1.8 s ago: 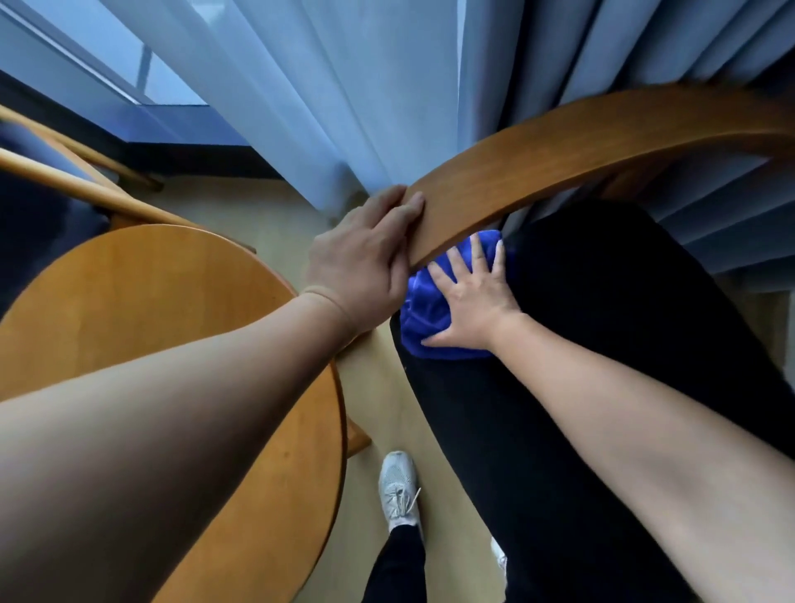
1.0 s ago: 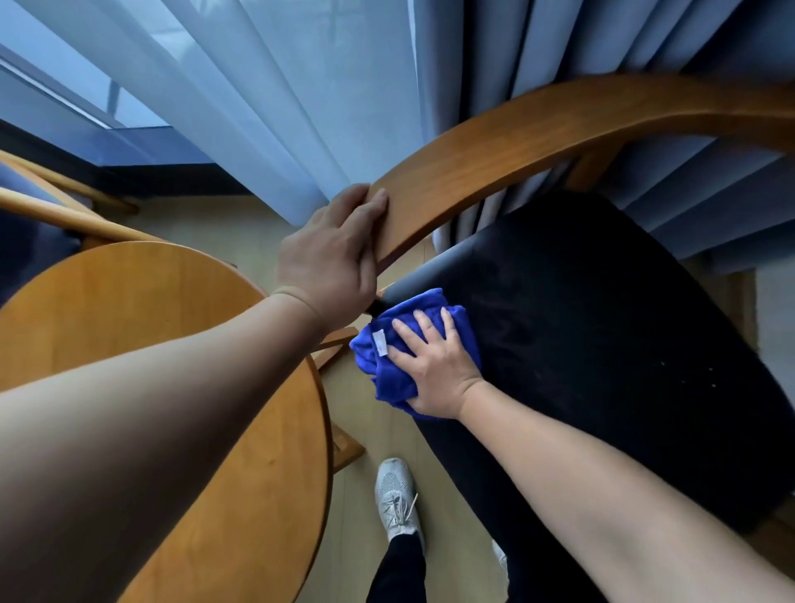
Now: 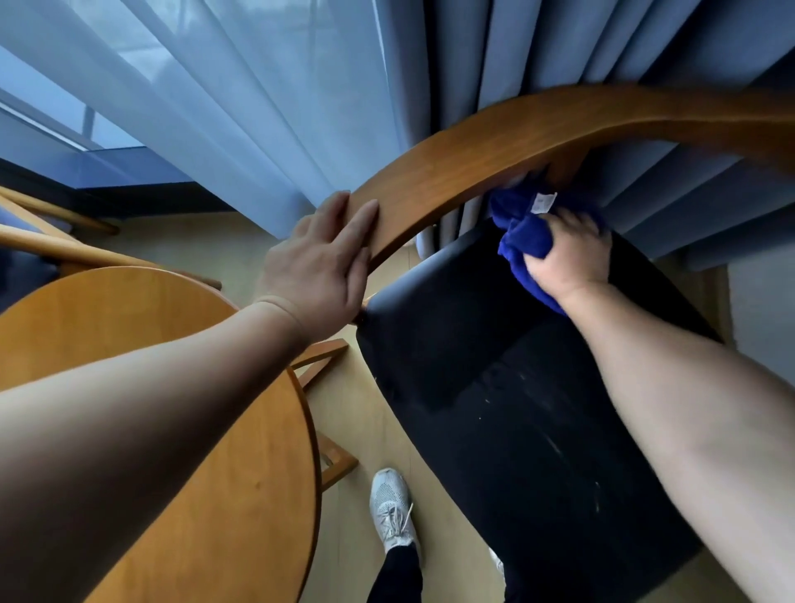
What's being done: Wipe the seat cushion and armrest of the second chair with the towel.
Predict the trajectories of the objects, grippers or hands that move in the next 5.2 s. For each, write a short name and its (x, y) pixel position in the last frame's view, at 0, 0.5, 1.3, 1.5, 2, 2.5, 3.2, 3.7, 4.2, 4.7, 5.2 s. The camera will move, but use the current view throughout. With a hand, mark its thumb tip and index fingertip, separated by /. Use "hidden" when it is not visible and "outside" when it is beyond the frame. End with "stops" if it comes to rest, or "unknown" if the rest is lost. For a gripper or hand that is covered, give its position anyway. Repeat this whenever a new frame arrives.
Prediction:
blue towel with white tag: (538, 239) (419, 283) (622, 277) (613, 283) (584, 309) (488, 371) (458, 454) (563, 557) (477, 380) (488, 396) (625, 569)
left hand: (367, 250)/(369, 199) (377, 262)/(369, 209) (370, 294)/(391, 221) (371, 290)/(395, 218) (371, 295)/(395, 220) (371, 286)/(401, 216) (368, 285)/(397, 217) (369, 287)/(395, 219) (373, 300)/(412, 242) (363, 304)/(407, 259) (365, 306)/(409, 260)
right hand: (523, 247)/(536, 230) (416, 313)/(412, 283) (617, 279)/(637, 266) (604, 289)/(626, 281) (572, 318)/(585, 306) (459, 406)/(480, 381) (450, 500)/(447, 467) (530, 590)/(560, 563) (443, 409)/(475, 372) (465, 433)/(487, 396) (594, 573)/(631, 564)

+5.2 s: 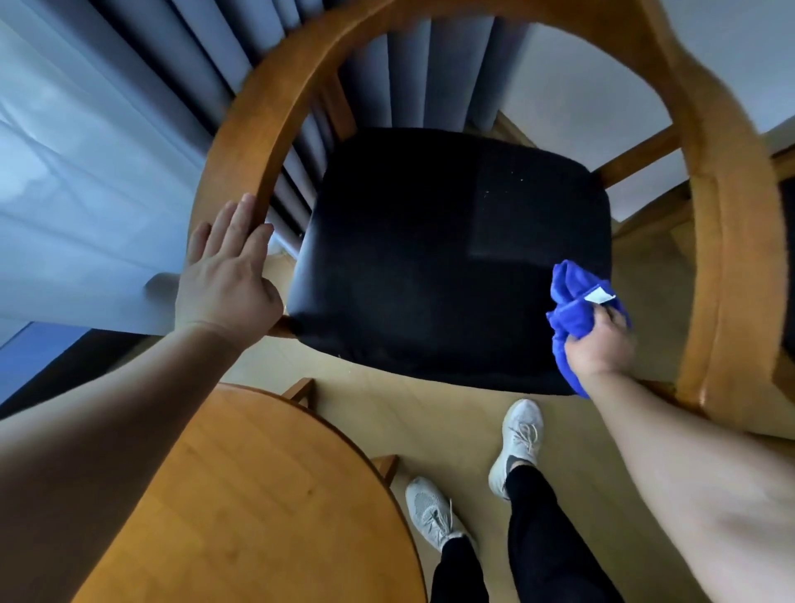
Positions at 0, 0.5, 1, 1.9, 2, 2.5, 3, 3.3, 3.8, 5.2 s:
blue towel with white tag: (584, 320) (582, 319) (580, 318) (435, 227) (449, 228) (592, 266) (457, 171) (445, 174) (590, 230) (582, 204)
left hand: (266, 278)/(269, 221) (263, 285)/(265, 229) (278, 252)/(282, 200) (311, 129)/(334, 82) (312, 127)/(335, 83) (310, 127)/(331, 79) (308, 132)/(332, 84) (309, 130)/(331, 83) (313, 126)/(333, 75) (312, 124)/(332, 75)
right hand: (572, 339)/(585, 314) (565, 345)/(581, 316) (565, 347)/(581, 315) (445, 262)/(431, 227) (466, 270)/(451, 235) (580, 285)/(590, 262) (459, 211)/(453, 167) (448, 204)/(442, 169) (586, 243)/(590, 225) (574, 215)/(583, 201)

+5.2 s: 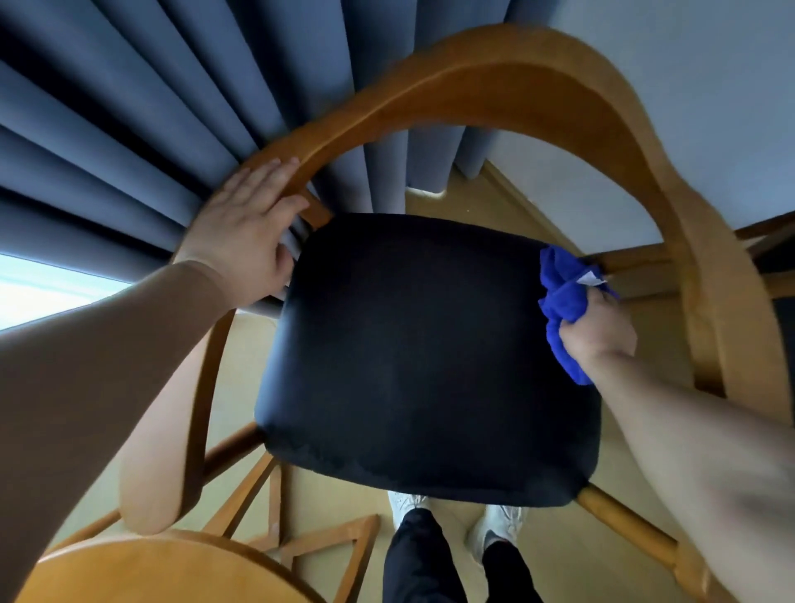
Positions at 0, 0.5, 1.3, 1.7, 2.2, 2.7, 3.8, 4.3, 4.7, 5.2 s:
blue towel with white tag: (573, 306) (557, 346) outside outside (133, 501) (161, 374) (326, 160) (384, 118) (427, 91) (503, 71)
left hand: (275, 252)/(296, 197) (266, 351)/(276, 292) outside outside outside outside/(159, 598) (189, 464)/(102, 443) (224, 430)/(161, 398) (254, 359)/(210, 316) (276, 271)/(250, 203)
right hand: (565, 319)/(574, 300) (553, 340)/(549, 334) outside outside (196, 518)/(97, 519) (220, 379)/(127, 379) (366, 188)/(299, 138) (416, 148)/(360, 98) (455, 130)/(399, 69) (523, 111)/(489, 34)

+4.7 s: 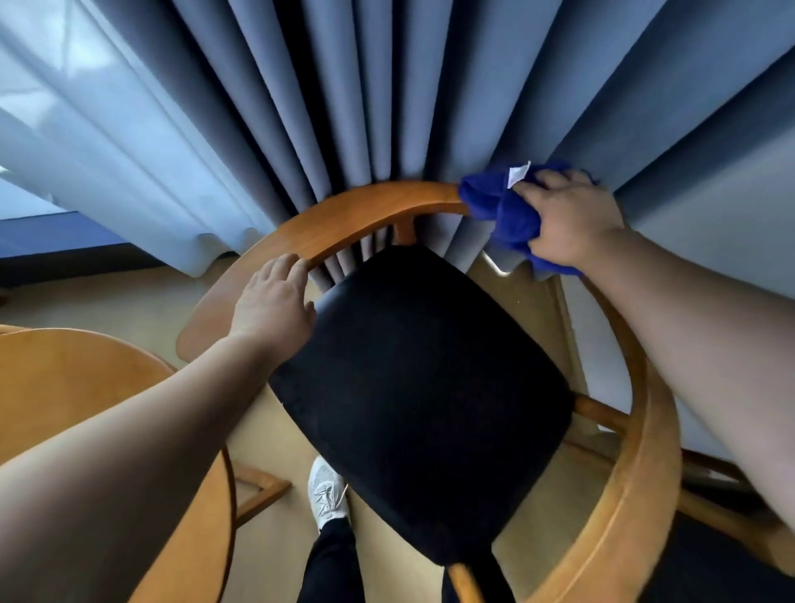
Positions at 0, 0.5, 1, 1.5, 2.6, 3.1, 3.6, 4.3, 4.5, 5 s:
blue towel with white tag: (524, 211) (579, 230) (581, 227) (623, 266) (646, 386) (645, 445) (606, 549) outside outside (548, 430)
left hand: (311, 299)/(305, 257) (359, 256)/(372, 208) (464, 223)/(472, 175) (445, 248)/(469, 176) (443, 400)/(466, 355) (391, 503)/(399, 446) outside/(368, 545) outside/(327, 596) outside/(329, 578) (319, 373)/(338, 327)
right hand: (527, 245)/(516, 187) (576, 262)/(584, 203) (574, 258)/(590, 199) (605, 293)/(655, 235) (619, 401)/(674, 378) (614, 458)/(660, 426) (565, 562)/(618, 513) outside outside (542, 474)/(549, 408)

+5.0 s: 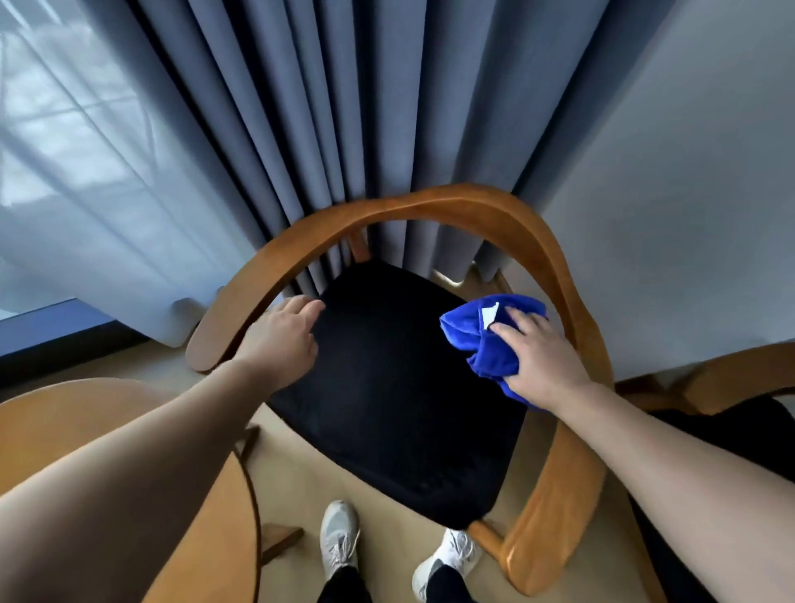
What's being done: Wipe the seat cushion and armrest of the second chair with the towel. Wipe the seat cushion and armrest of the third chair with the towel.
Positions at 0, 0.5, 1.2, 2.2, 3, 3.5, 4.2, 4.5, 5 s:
blue towel with white tag: (497, 341) (431, 223) (532, 258) (428, 210) (495, 285) outside outside outside outside
left hand: (313, 334)/(322, 299) (302, 277)/(310, 240) (306, 283)/(312, 237) (307, 287)/(312, 237) (304, 325)/(323, 282) (410, 436)/(447, 386) outside outside outside
right hand: (501, 373)/(494, 326) (436, 252)/(420, 228) (526, 288)/(506, 259) (429, 235)/(405, 218) (489, 332)/(473, 269) outside outside outside outside

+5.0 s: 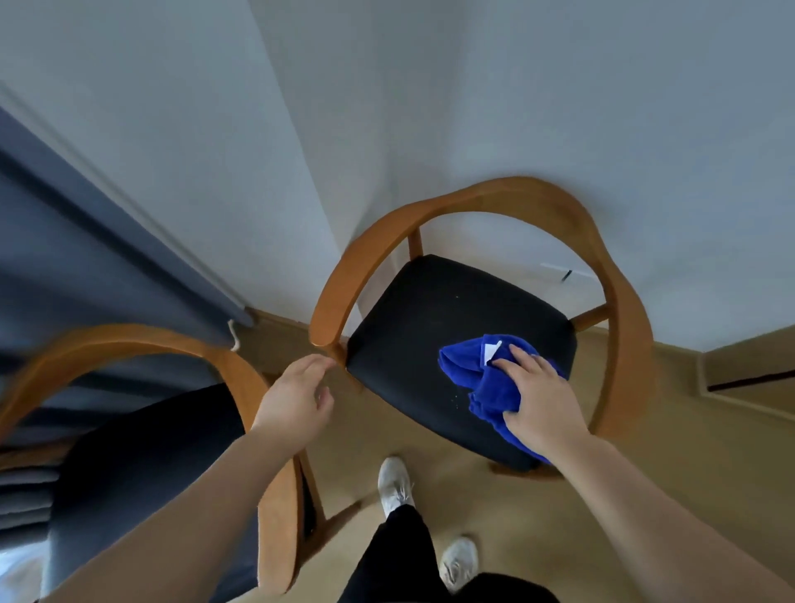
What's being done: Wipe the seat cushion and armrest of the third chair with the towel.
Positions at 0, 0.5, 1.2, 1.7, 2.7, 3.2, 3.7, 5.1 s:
blue towel with white tag: (497, 383) (423, 337) (384, 330) (377, 326) (382, 352) (402, 289) (394, 347) (417, 283)
left hand: (325, 388)/(333, 356) (337, 300)/(333, 280) (338, 304)/(335, 282) (341, 303)/(338, 281) stops
right hand: (502, 409)/(497, 358) (428, 351)/(419, 324) (372, 362)/(367, 319) (353, 342)/(354, 322) (407, 368)/(385, 361) (401, 303)/(392, 283) (404, 370)/(393, 351) (417, 301)/(411, 282)

